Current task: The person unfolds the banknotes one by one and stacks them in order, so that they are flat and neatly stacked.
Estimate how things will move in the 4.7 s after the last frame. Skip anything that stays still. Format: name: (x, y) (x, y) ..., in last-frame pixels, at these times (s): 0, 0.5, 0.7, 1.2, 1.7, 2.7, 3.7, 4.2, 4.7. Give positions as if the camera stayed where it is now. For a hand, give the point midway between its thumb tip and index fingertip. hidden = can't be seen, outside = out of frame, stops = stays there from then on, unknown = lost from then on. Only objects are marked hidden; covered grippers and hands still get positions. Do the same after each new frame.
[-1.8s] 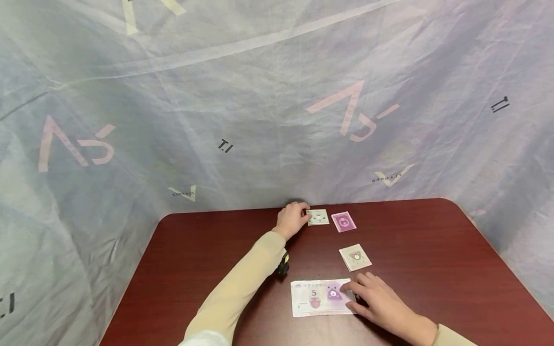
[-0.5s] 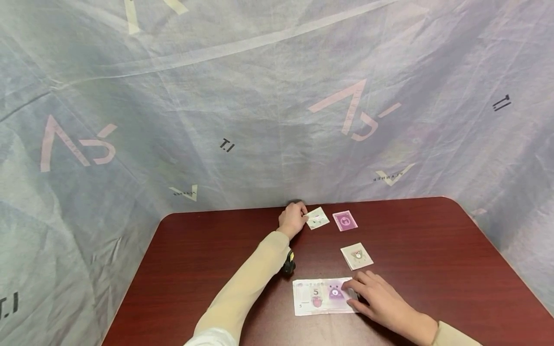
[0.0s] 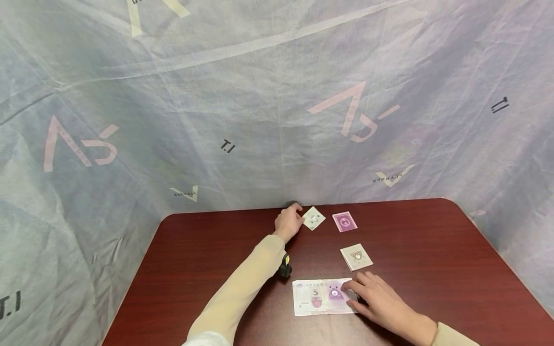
green banknote: (313, 218) (311, 219) (312, 222) (319, 234) (324, 248) (331, 263) (328, 261) stops
left hand: (304, 216) (302, 220) (303, 226) (310, 238) (313, 253) (318, 267) stops
right hand: (346, 296) (346, 296) (346, 297) (346, 298) (344, 276) (343, 262) stops

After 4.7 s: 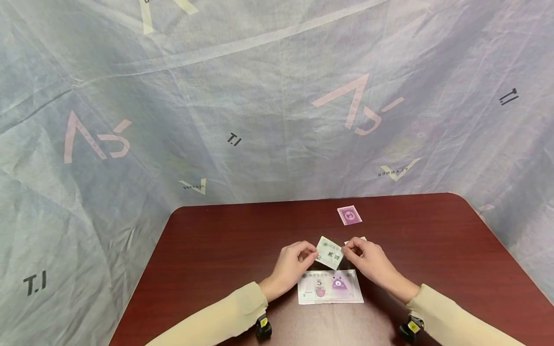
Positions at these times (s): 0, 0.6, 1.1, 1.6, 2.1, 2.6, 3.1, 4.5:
green banknote: (329, 253) (327, 251) (330, 251) (329, 245) (327, 243) (328, 255) (328, 277) (329, 285)
left hand: (318, 255) (317, 254) (315, 250) (306, 246) (303, 250) (303, 252) (305, 276) (308, 288)
right hand: (345, 251) (344, 250) (349, 246) (353, 246) (353, 242) (354, 256) (349, 280) (350, 286)

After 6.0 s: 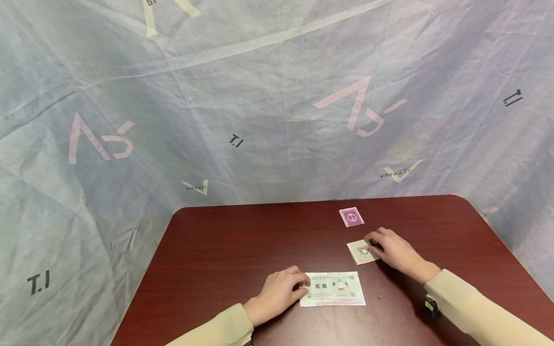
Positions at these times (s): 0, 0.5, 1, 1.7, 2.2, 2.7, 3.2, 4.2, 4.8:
beige banknote: (363, 251) (362, 248) (364, 248) (366, 251) (366, 246) (354, 243) (337, 244) (331, 254) (330, 256)
left hand: (310, 289) (311, 289) (310, 289) (310, 289) (310, 289) (306, 281) (318, 260) (320, 263) (319, 265)
right hand: (369, 245) (372, 245) (370, 245) (377, 249) (377, 248) (366, 248) (350, 249) (344, 243) (343, 251)

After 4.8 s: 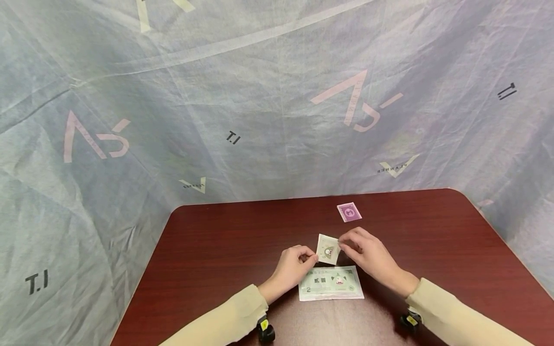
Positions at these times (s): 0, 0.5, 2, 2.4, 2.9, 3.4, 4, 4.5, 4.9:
beige banknote: (328, 249) (329, 254) (328, 245) (327, 242) (327, 242) (327, 247) (327, 258) (328, 272) (329, 280)
left hand: (318, 260) (316, 257) (315, 247) (312, 250) (305, 248) (305, 252) (303, 257) (305, 274) (305, 282)
right hand: (341, 246) (341, 251) (345, 248) (349, 245) (353, 244) (353, 246) (351, 257) (351, 273) (350, 283)

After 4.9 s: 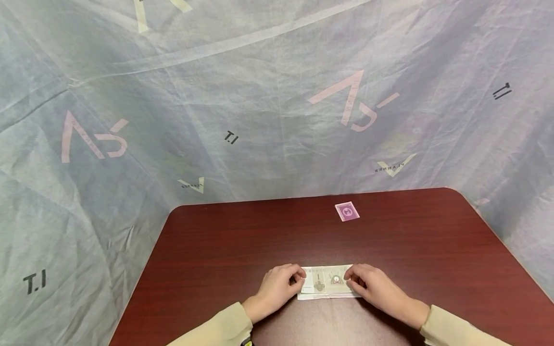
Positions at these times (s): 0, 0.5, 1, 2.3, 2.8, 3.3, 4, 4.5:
right hand: (348, 281) (347, 282) (348, 281) (353, 213) (348, 208) (350, 211) (356, 214) (358, 216)

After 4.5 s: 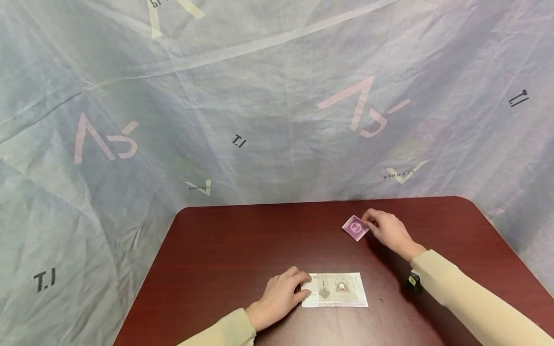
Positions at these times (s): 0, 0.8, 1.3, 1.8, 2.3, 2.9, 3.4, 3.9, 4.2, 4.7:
magenta banknote: (355, 228) (351, 236) (343, 247) (337, 253) (333, 257) (331, 270) (331, 284) stops
left hand: (312, 288) (310, 288) (312, 274) (320, 257) (313, 264) (311, 268) (313, 286) stops
right hand: (366, 223) (366, 234) (358, 245) (355, 252) (360, 252) (353, 270) (351, 284) (350, 286) stops

